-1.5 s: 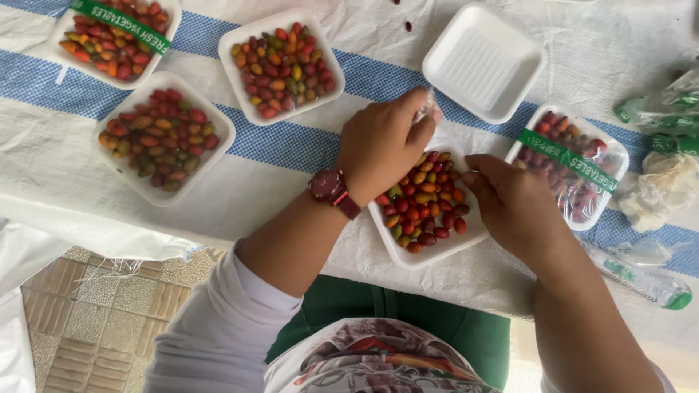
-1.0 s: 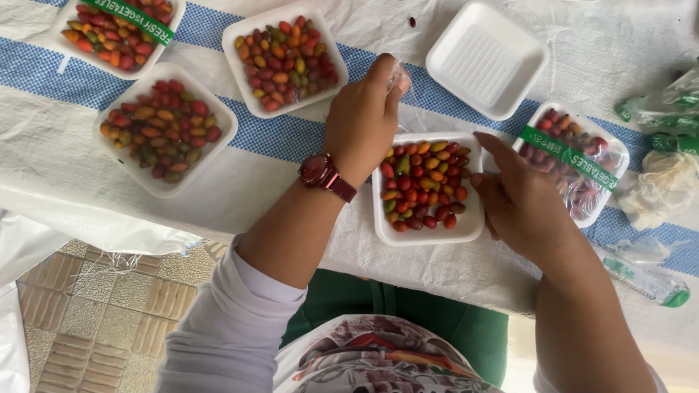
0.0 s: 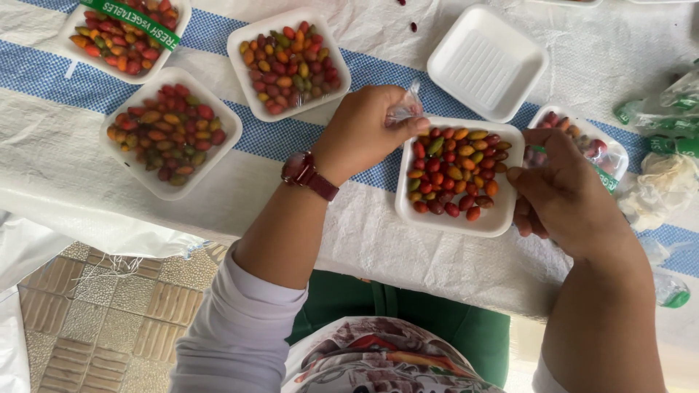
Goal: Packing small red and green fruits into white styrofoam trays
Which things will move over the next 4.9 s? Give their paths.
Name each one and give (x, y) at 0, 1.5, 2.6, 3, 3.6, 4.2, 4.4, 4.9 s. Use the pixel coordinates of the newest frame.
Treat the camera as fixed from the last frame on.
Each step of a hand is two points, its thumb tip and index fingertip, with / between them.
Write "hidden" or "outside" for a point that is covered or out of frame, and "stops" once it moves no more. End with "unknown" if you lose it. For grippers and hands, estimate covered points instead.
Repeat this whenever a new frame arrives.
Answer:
open white foam tray of red and green fruits: (459, 177) (485, 125) (469, 131) (471, 131) (468, 131) (461, 125) (466, 128) (409, 204)
crumpled piece of clear plastic wrap: (407, 105) hidden hidden hidden hidden hidden (355, 68) (334, 66)
left hand: (428, 124)/(420, 116) (472, 143)/(483, 87) (465, 119)/(474, 105) (444, 124)/(454, 104) (427, 130)/(422, 126) (402, 123)/(407, 113) (364, 60)/(372, 69) (347, 66)/outside
right hand: (517, 171)/(511, 154) (533, 155)/(538, 127) (531, 153)/(530, 120) (534, 151)/(535, 121) (542, 141)/(542, 128) (530, 143)/(535, 130) (526, 149)/(532, 138) (470, 180)/(460, 155)

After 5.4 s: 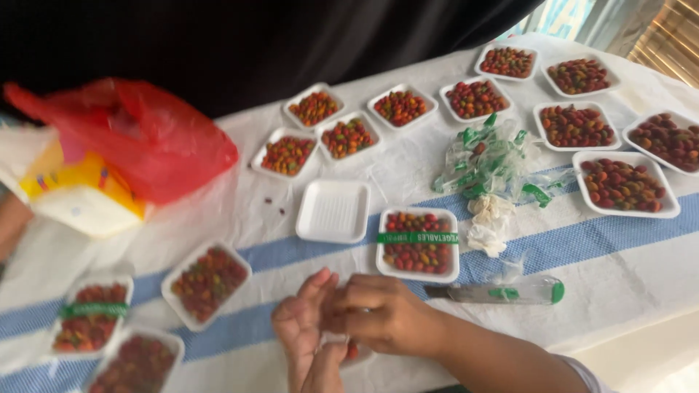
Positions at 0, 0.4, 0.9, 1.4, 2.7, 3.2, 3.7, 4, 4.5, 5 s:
crumpled piece of clear plastic wrap: (331, 327) (494, 215) hidden hidden hidden hidden hidden hidden hidden hidden
wrapped tray of dark red fruits with green label: (417, 243) (417, 243) (417, 243) (419, 240) (388, 183) stops
small red oval fruit: hidden hidden hidden hidden hidden (324, 280) (313, 259) (302, 218) (307, 230) (307, 230)
left hand: (343, 361)/(306, 307) (273, 365)/(232, 315) outside/(272, 344) (335, 388)/(288, 324) (317, 253)/(314, 257) (318, 280)/(318, 273) (310, 257)/(308, 255) (304, 229)/(300, 218) (320, 259)/(307, 241) (324, 332)/(314, 312)
right hand: (337, 338)/(328, 326) (459, 211)/(464, 209) (531, 126)/(521, 128) (438, 287)/(412, 215) (366, 248)/(356, 244) (367, 246)/(351, 246) (363, 247)/(341, 243) (357, 247)/(343, 243) (353, 275)/(337, 269) (349, 279)/(340, 269)

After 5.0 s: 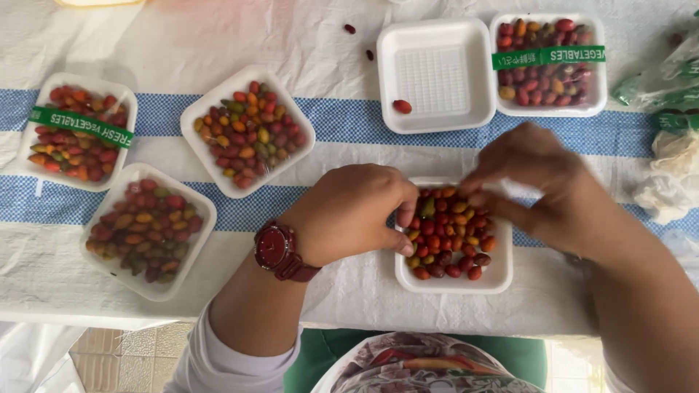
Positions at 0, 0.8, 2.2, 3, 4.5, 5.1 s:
left hand: (403, 253)/(397, 227) (423, 182)/(418, 178) (410, 203)/(407, 189) (421, 253)/(406, 231) (411, 108)/(418, 96) (410, 111)/(413, 105)
right hand: (470, 204)/(462, 187) (470, 202)/(461, 186) (458, 205)/(433, 209) (459, 176)/(453, 166) (406, 266)/(413, 266) (420, 245)/(420, 250)

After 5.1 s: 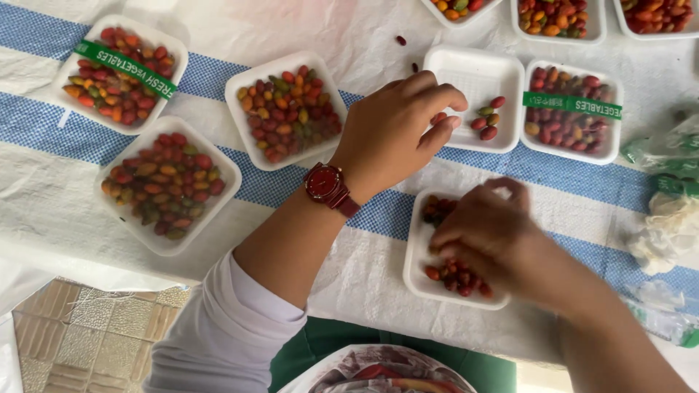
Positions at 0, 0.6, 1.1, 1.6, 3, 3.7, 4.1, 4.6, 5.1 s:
left hand: (452, 120)/(457, 114) (435, 294)/(422, 263) (481, 174)/(474, 172) (458, 173)/(455, 167) (426, 175)/(419, 181) (425, 180)/(435, 171) (425, 172)/(427, 164) (422, 171)/(425, 166) (418, 167)/(420, 159)
right hand: (439, 246)/(437, 252) (500, 200)/(495, 189) (490, 264)/(495, 254) (482, 263)/(489, 253) (502, 190)/(507, 184) (432, 252)/(448, 236) (471, 202)/(475, 203) (436, 227)/(450, 212) (454, 220)/(453, 212)

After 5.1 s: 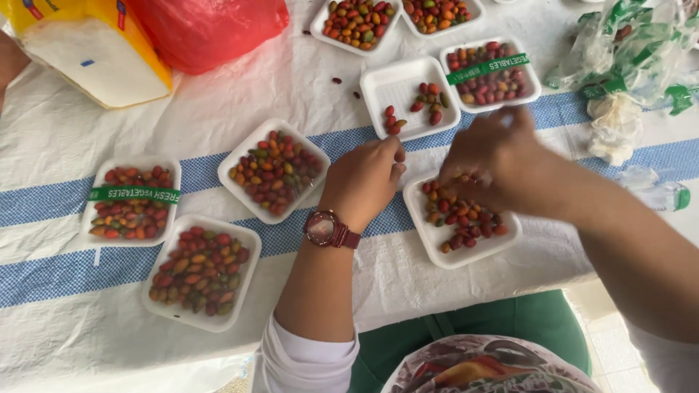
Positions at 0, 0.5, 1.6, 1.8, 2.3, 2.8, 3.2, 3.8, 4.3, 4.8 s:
left hand: (397, 168)/(396, 161) (398, 165)/(395, 158) (438, 158)/(431, 153) (412, 128)/(419, 98) (435, 208)/(429, 193) (436, 212)/(424, 203) (429, 209)/(427, 207) (435, 189)/(432, 183) (421, 145)/(423, 124) (443, 195)/(439, 182)
right hand: (444, 193)/(440, 186) (461, 206)/(449, 203) (469, 137)/(451, 131) (465, 163)/(453, 158) (455, 145)/(453, 144) (453, 206)/(453, 193) (464, 155)/(459, 148) (462, 190)/(459, 187) (473, 194)/(456, 189) (468, 145)/(462, 141)

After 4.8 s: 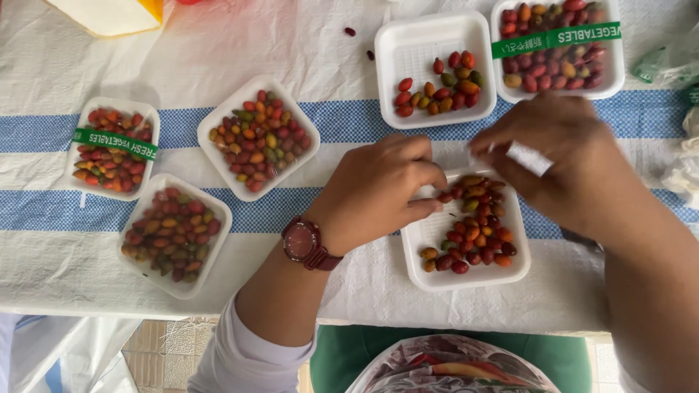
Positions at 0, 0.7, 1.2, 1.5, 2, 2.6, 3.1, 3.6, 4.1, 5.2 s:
left hand: (437, 206)/(437, 189) (414, 124)/(426, 85) (435, 274)/(428, 248) (423, 263)/(424, 243) (450, 216)/(449, 206) (456, 122)/(435, 43) (479, 155)/(475, 84) (457, 141)/(452, 61) (468, 190)/(454, 170) (428, 116)/(426, 117)
right hand: (479, 155)/(471, 150) (465, 212)/(460, 200) (502, 114)/(488, 96) (475, 244)/(465, 241) (472, 158)/(465, 154) (508, 114)/(484, 103) (513, 126)/(477, 106) (525, 125)/(487, 102) (537, 123)/(503, 96) (499, 110)/(489, 74)

